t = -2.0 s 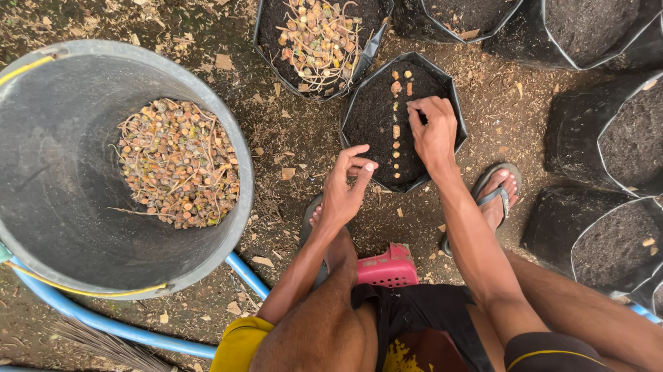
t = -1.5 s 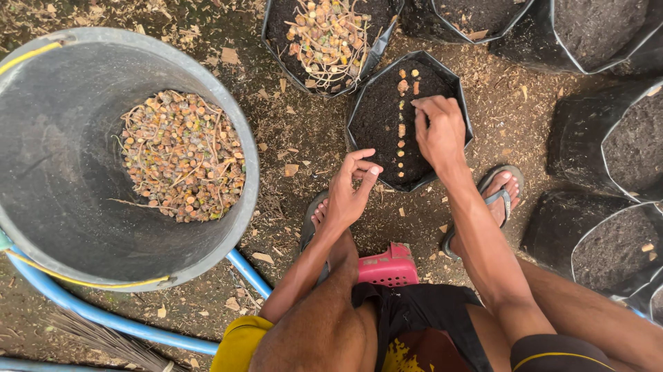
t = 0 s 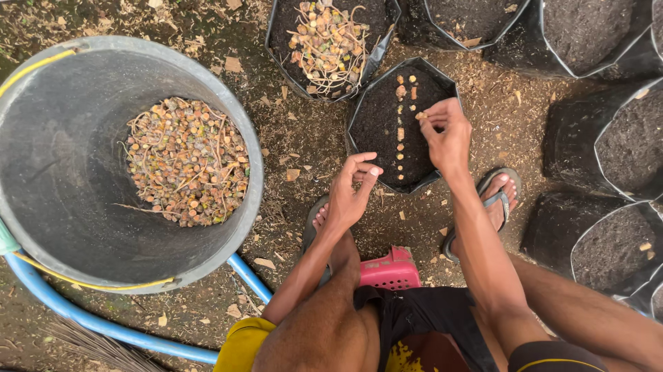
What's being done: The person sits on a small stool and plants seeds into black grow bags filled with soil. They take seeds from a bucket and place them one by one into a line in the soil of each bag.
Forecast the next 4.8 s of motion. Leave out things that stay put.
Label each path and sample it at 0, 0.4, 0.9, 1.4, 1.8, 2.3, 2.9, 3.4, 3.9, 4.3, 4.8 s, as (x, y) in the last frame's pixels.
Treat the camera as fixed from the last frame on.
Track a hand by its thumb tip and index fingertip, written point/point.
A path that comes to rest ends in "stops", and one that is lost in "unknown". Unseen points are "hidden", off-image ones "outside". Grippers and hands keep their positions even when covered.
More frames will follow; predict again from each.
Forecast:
chunky pinkish-tan seed: hidden hidden hidden hidden hidden hidden hidden (420, 94) (411, 134) stops
left hand: (375, 170)/(372, 154) (377, 168)/(375, 153) (377, 168)/(375, 154) (378, 170)/(377, 158) (379, 168)/(378, 157) (372, 166)/(372, 154) (359, 165)/(358, 154) (362, 168)/(362, 156) (368, 168)/(367, 156) (367, 170)/(367, 158) (361, 169)/(361, 157)
right hand: (424, 119)/(429, 113) (415, 122)/(420, 121) (415, 123)/(419, 121) (410, 122)/(414, 121) (409, 131)/(411, 128) (423, 113)/(420, 106) (354, 48)/(353, 40) (422, 97)/(427, 91) (414, 135)/(415, 130) (412, 132)/(417, 132) (363, 57)/(362, 55)

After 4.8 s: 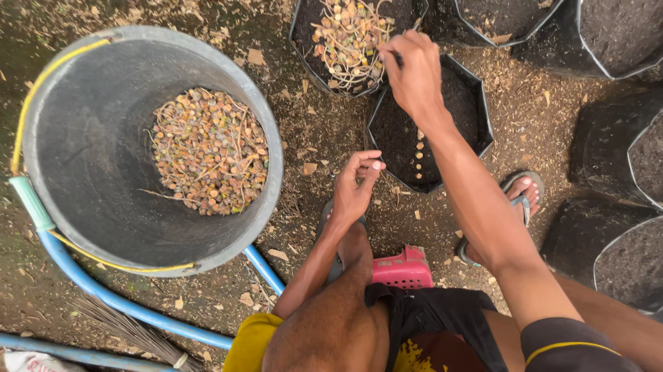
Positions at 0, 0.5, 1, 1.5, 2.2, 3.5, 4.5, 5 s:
small tan seed: hidden hidden (446, 127) (431, 140) stops
small greenish seed: hidden hidden hidden hidden hidden (432, 107) (433, 149) (433, 150)
right hand: (385, 52)/(384, 50) (364, 31)/(365, 29) (448, 127)/(452, 123) (436, 142)/(436, 142) (436, 127)/(442, 131) (434, 115)/(437, 110) (437, 149)/(436, 145) (438, 148)/(439, 145)

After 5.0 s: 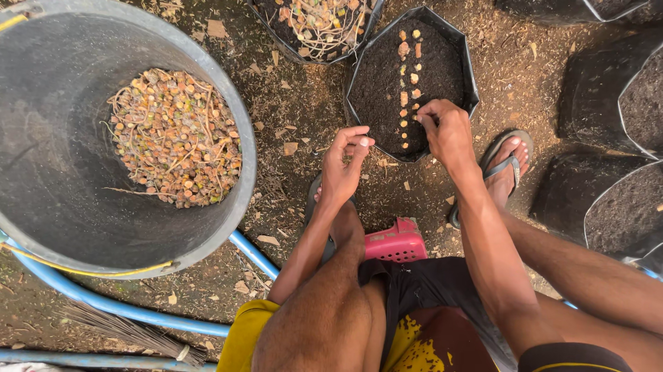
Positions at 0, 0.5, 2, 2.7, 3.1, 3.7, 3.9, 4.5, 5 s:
tan seed with long thin root: hidden hidden hidden (338, 31) (346, 26) (462, 97) (461, 109) (423, 131) (418, 132)
left hand: (365, 141)/(365, 129) (367, 141)/(366, 129) (356, 137)/(356, 126) (360, 136)/(358, 124) (356, 134)/(355, 122) (364, 136)/(363, 124) (371, 137)/(371, 125) (398, 150)/(398, 138) (395, 150)/(394, 138)
right hand: (422, 115)/(422, 111) (418, 115)/(420, 111) (326, 42)/(332, 35) (341, 38)/(341, 34) (346, 31)/(352, 27) (463, 96)/(462, 87) (462, 112)/(465, 99) (425, 135)/(425, 128) (420, 134)/(423, 128)

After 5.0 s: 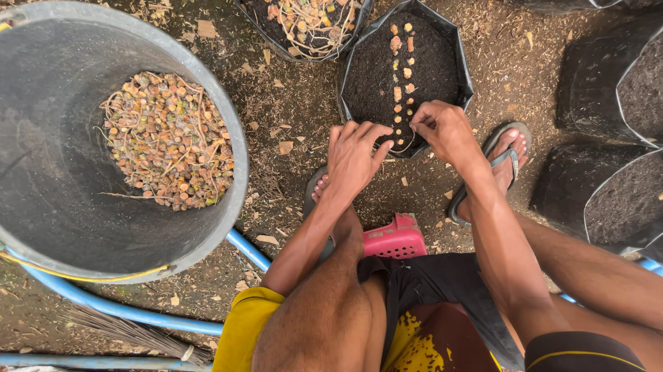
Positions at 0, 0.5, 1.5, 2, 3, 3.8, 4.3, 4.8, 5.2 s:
small round yellow-tan seed: hidden hidden hidden (396, 91) (410, 136) stops
left hand: (390, 144)/(388, 132) (391, 145)/(389, 132) (358, 130)/(352, 115) (366, 134)/(361, 118) (370, 139)/(366, 123) (370, 139)/(365, 124) (368, 137)/(365, 122) (359, 130)/(354, 117) (356, 132)/(351, 118)
right hand: (415, 127)/(418, 121) (415, 124)/(417, 122) (332, 22)/(336, 18) (399, 93)/(398, 86) (412, 134)/(414, 131) (417, 124)/(418, 124) (418, 119)/(415, 117) (347, 3)/outside (370, 15)/(383, 3)

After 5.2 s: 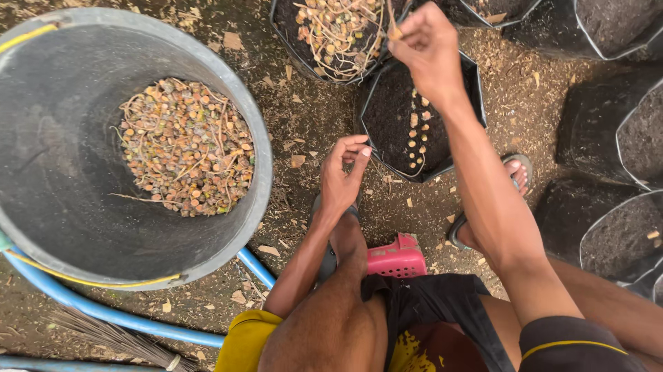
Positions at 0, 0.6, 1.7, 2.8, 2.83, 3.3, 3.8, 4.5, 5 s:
orange seed with thick curved root: (395, 33) (450, 92) (434, 53) stops
brown seed: hidden hidden hidden (357, 8) (357, 6) (442, 52) (439, 71) stops
left hand: (368, 150)/(365, 136) (383, 155)/(380, 142) (381, 157)/(379, 144) (368, 140)/(365, 127) (367, 137)/(364, 124) (387, 91)/(387, 73) (389, 88)/(396, 70) (363, 77)/(358, 59) (320, 71)/(304, 56)
right hand: (390, 42)/(404, 32) (450, 93)/(452, 91) (445, 67)/(436, 58) (355, 10)/(361, 5) (356, 10)/(361, 3) (445, 55)/(446, 53) (443, 72)/(446, 68) (453, 69)/(448, 62) (331, 39)/(331, 24)

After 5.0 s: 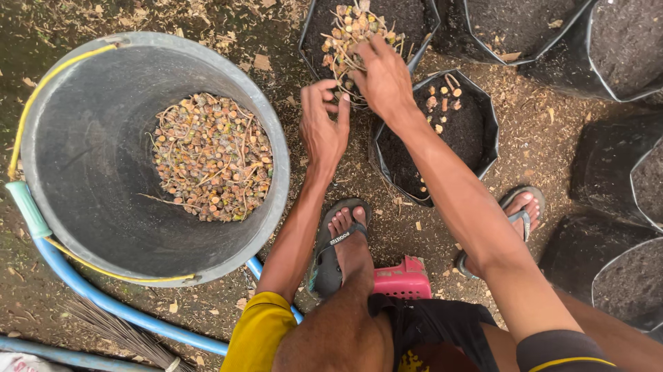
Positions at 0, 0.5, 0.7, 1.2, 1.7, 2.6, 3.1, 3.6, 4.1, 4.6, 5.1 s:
round yellow-orange seed: hidden hidden hidden (365, 79) (359, 99) (461, 117) (454, 117) (455, 114) stops
seed with long pale root: hidden hidden hidden hidden hidden hidden hidden (396, 44) (411, 54) (449, 136) (462, 134)
left hand: (346, 99)/(332, 85) (332, 105)/(311, 84) (334, 107)/(314, 91) (355, 104)/(343, 90) (365, 108)/(361, 85) (423, 152)/(425, 125) (419, 153)/(420, 134) (389, 136)/(388, 120) (383, 138)/(382, 122) (435, 144)/(436, 112) (421, 136)/(422, 124)
right hand: (358, 70)/(360, 57) (352, 93)/(353, 82) (354, 97)/(357, 87) (367, 85)/(370, 64) (392, 100)/(392, 85) (463, 121)/(468, 117) (460, 130)/(455, 121) (402, 47)/(401, 44) (410, 59)/(416, 57) (464, 140)/(466, 134) (462, 133)/(467, 126)

